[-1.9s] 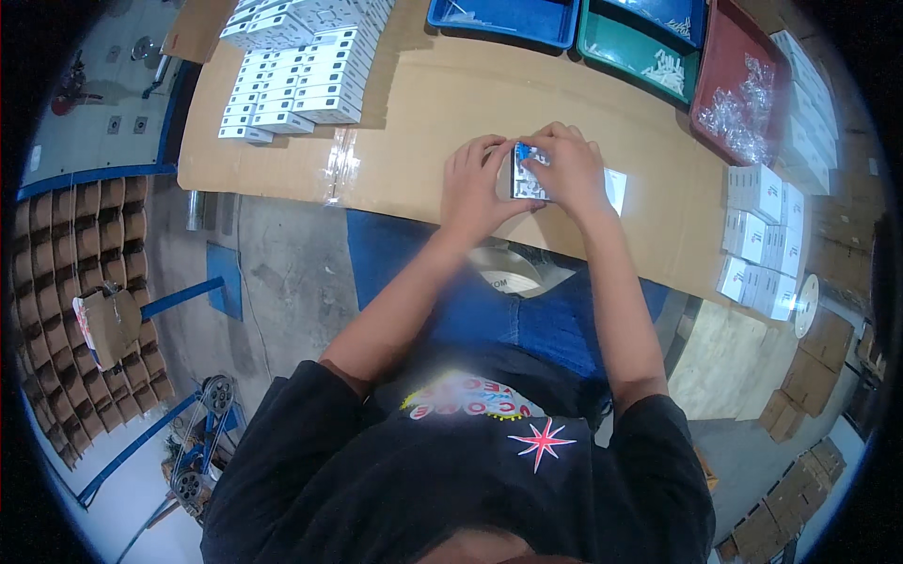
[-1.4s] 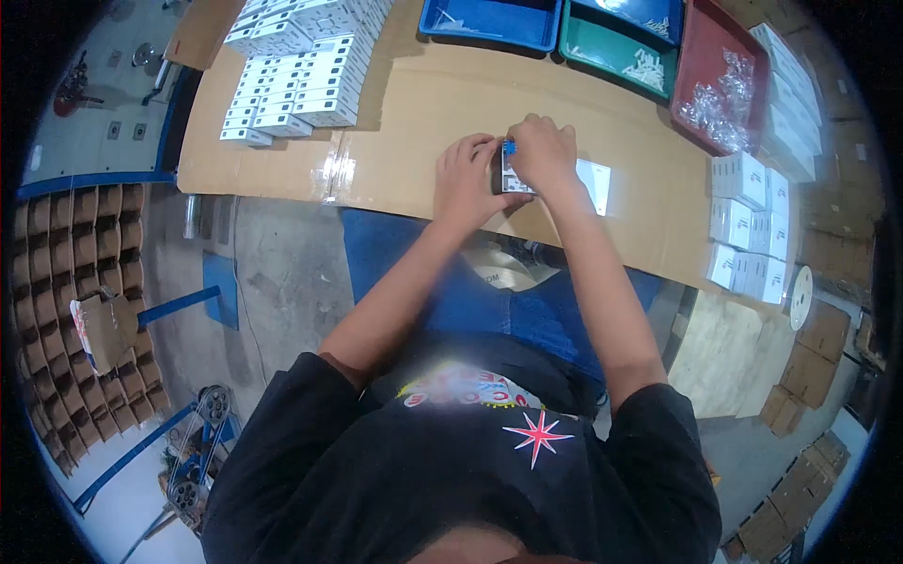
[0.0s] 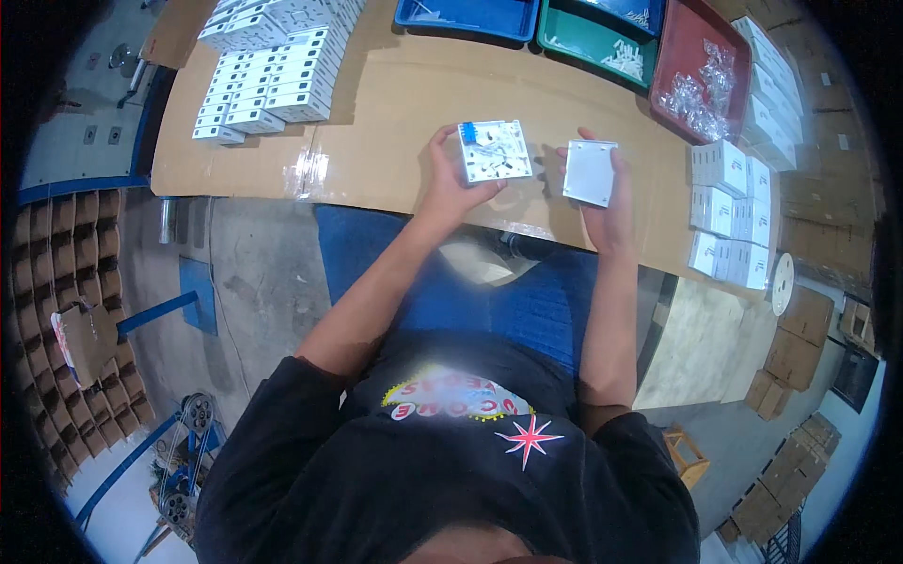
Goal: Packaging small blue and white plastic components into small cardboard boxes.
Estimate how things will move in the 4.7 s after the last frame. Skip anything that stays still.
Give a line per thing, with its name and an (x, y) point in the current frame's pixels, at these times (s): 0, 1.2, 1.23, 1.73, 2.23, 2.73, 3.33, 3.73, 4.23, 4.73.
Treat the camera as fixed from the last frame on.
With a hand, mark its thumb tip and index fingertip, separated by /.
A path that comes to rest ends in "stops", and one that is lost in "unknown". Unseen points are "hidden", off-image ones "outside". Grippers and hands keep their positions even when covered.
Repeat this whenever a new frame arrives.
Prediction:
white square plastic housing base: (495, 151) (495, 170) stops
white plastic cover with logo: (590, 172) (504, 169) stops
left hand: (501, 183)/(459, 126) (472, 141)/(514, 145) (471, 141)/(514, 146) stops
right hand: (608, 150)/(574, 135) (505, 204)/(524, 141) (505, 203)/(524, 142) (500, 206)/(518, 147) (498, 207)/(516, 146) (492, 204)/(507, 142) (495, 205)/(501, 142) stops

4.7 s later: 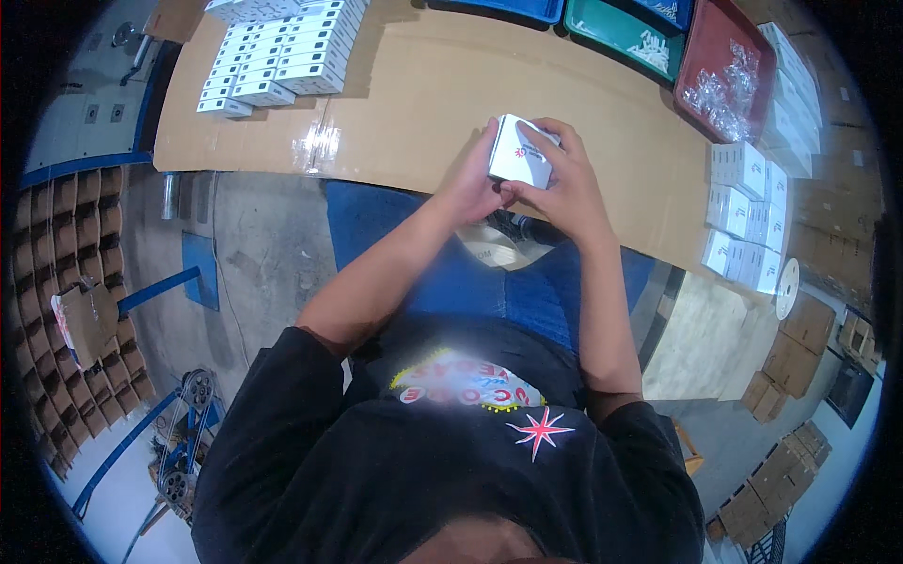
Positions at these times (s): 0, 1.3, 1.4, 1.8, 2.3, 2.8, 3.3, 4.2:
white square plastic housing base: (522, 155) (525, 158) (529, 158) (530, 157) (528, 160) (529, 159) (537, 169) (535, 162)
white plastic cover with logo: (523, 152) (525, 154) (529, 155) (530, 155) (528, 158) (529, 162) (537, 174) (535, 166)
left hand: (491, 121)/(531, 133) (520, 141)/(534, 125) (522, 143)/(536, 127) (523, 145)/(539, 132) (515, 136)/(536, 133) (518, 143)/(536, 134) (530, 157)/(544, 148) (534, 164)/(537, 150)
right hand: (512, 188)/(523, 126) (551, 143)/(534, 156) (551, 143)/(535, 157) (552, 145)/(539, 162) (549, 145)/(536, 171) (553, 151)/(538, 160) (564, 152)/(550, 154) (564, 144)/(549, 144)

